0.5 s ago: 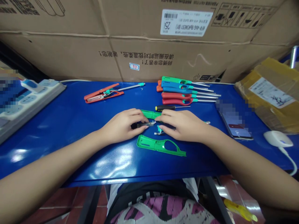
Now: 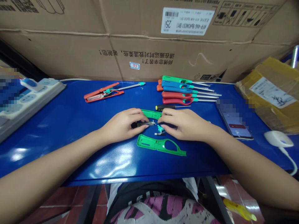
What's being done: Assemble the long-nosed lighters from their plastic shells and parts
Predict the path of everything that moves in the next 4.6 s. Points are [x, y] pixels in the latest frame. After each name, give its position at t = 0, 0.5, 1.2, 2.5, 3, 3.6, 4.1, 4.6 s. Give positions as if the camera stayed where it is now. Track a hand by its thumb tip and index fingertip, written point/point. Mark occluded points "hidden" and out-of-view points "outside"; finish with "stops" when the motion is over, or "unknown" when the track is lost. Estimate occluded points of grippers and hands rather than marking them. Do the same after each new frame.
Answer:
green lighter shell half: [160, 146] [160, 146] [160, 146] [160, 146] [158, 142] [158, 142] [154, 138] [153, 136]
metal nozzle tube with wired igniter: [165, 131] [172, 129] [170, 128] [167, 132] [169, 132] [169, 129] [175, 126] [174, 132]
small teal plastic trigger: [160, 128] [161, 128] [160, 126] [160, 126] [161, 125] [161, 124] stops
left hand: [148, 126]/[149, 124] [145, 126]/[147, 124] [146, 126]/[151, 123] [148, 126]/[149, 123] [148, 147]/[152, 138] [149, 150]/[151, 139] [145, 145]/[151, 135] [145, 143]/[151, 133]
right hand: [164, 127]/[160, 125] [166, 130]/[164, 128] [166, 128]/[162, 126] [164, 127]/[163, 123] [164, 127]/[166, 126] [163, 124]/[165, 124] [182, 128]/[182, 126] [180, 136]/[182, 134]

